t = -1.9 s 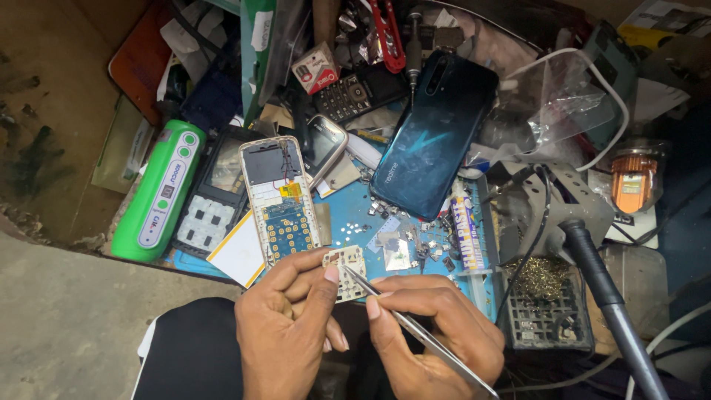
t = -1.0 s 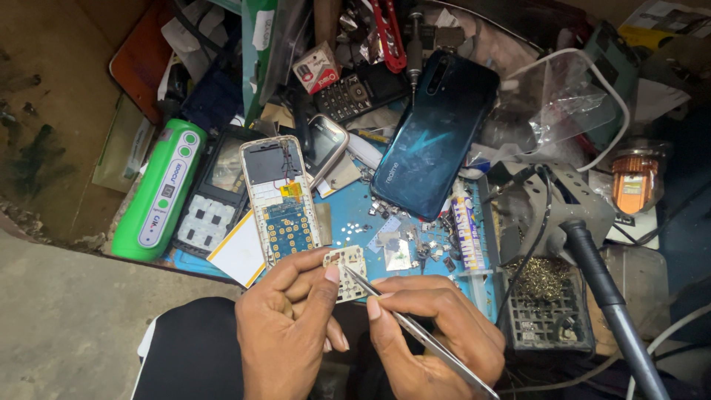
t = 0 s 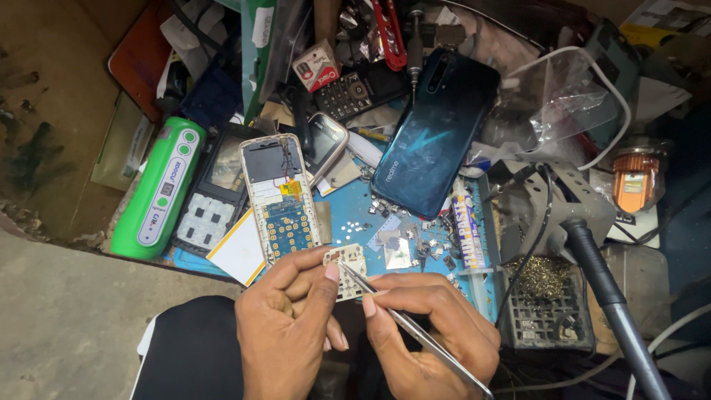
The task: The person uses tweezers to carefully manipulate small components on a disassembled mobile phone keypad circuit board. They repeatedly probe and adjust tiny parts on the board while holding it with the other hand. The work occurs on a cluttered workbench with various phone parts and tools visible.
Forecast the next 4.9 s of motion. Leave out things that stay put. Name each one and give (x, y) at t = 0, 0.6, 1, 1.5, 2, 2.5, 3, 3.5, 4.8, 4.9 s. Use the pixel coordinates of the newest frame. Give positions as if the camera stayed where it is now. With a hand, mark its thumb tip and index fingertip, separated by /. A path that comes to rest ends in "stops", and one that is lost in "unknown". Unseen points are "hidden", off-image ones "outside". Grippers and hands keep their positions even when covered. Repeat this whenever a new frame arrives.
white phone keypad: (347, 272) (348, 273) (347, 273) (347, 273) (347, 273) (346, 274) (346, 274) (344, 279) (323, 289) (323, 289)
metal tweezers: (417, 331) (423, 330) (424, 329) (420, 327) (423, 329) (425, 329) (422, 329) (445, 330) (416, 320) (416, 321)
left hand: (335, 273)/(336, 252) (335, 273)/(336, 252) (335, 273)/(336, 252) (335, 274)/(334, 253) (334, 275)/(335, 252) (334, 274)/(335, 253) (333, 274)/(334, 253) (329, 279)/(331, 258) (309, 280)/(315, 268) (309, 280)/(314, 264)
right hand: (372, 298)/(385, 293) (375, 298)/(390, 293) (377, 298)/(391, 294) (376, 296)/(389, 293) (378, 297)/(391, 292) (378, 297)/(392, 294) (377, 297)/(390, 294) (393, 295)/(407, 295) (372, 294)/(384, 289) (371, 294)/(383, 289)

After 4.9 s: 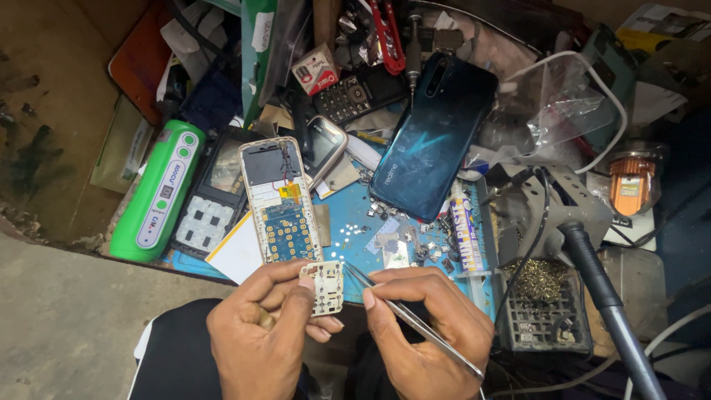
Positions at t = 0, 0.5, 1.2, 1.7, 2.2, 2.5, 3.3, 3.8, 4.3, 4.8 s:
metal tweezers: (414, 320) (412, 323) (412, 319) (414, 317) (446, 331) (441, 330) stops
right hand: (370, 294)/(382, 289) (369, 297)/(379, 292) (370, 293)/(379, 288) (373, 292)/(383, 290) (396, 301)/(408, 301) (392, 304)/(403, 298) stops

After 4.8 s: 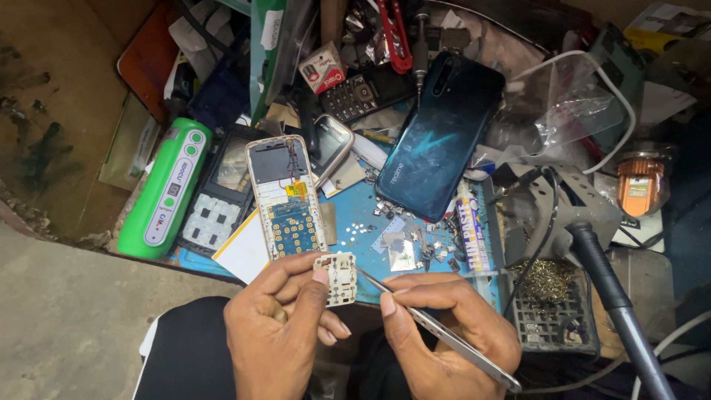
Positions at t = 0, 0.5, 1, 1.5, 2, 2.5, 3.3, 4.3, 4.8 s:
metal tweezers: (439, 329) (440, 329) (438, 329) (437, 328) (435, 327) (434, 328) (435, 331) (436, 331) (454, 330)
right hand: (390, 299)/(401, 294) (391, 299)/(402, 296) (390, 300)/(401, 295) (389, 300)/(400, 295) (387, 298)/(398, 294) (386, 298)/(398, 294) (387, 300)/(398, 297) (387, 300)/(399, 298) (403, 297)/(417, 299)

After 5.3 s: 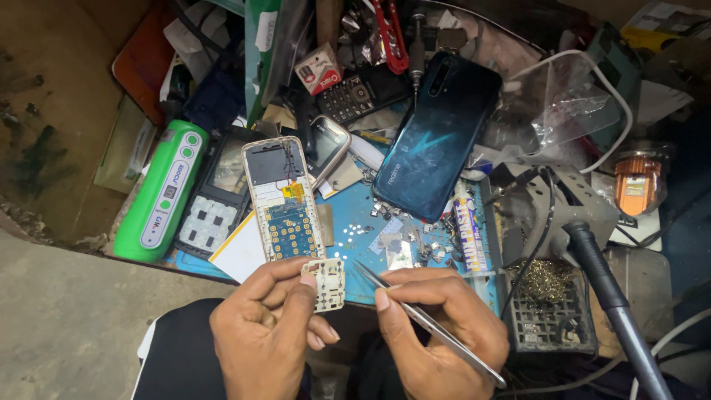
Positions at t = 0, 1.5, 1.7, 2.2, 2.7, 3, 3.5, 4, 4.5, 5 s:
white phone keypad: (323, 286) (321, 285) (321, 285) (335, 277) (341, 271) stops
metal tweezers: (430, 324) (412, 315) (413, 315) (440, 325) (420, 334) (408, 335) stops
left hand: (308, 279)/(311, 260) (307, 278)/(309, 263) (306, 279)/(308, 263) (320, 273)/(321, 254) (327, 269)/(328, 251) stops
right hand: (383, 295)/(394, 291) (374, 292)/(380, 287) (374, 293)/(380, 287) (394, 294)/(406, 294) (380, 306)/(394, 305) (371, 308)/(384, 305) (368, 309)/(380, 303) stops

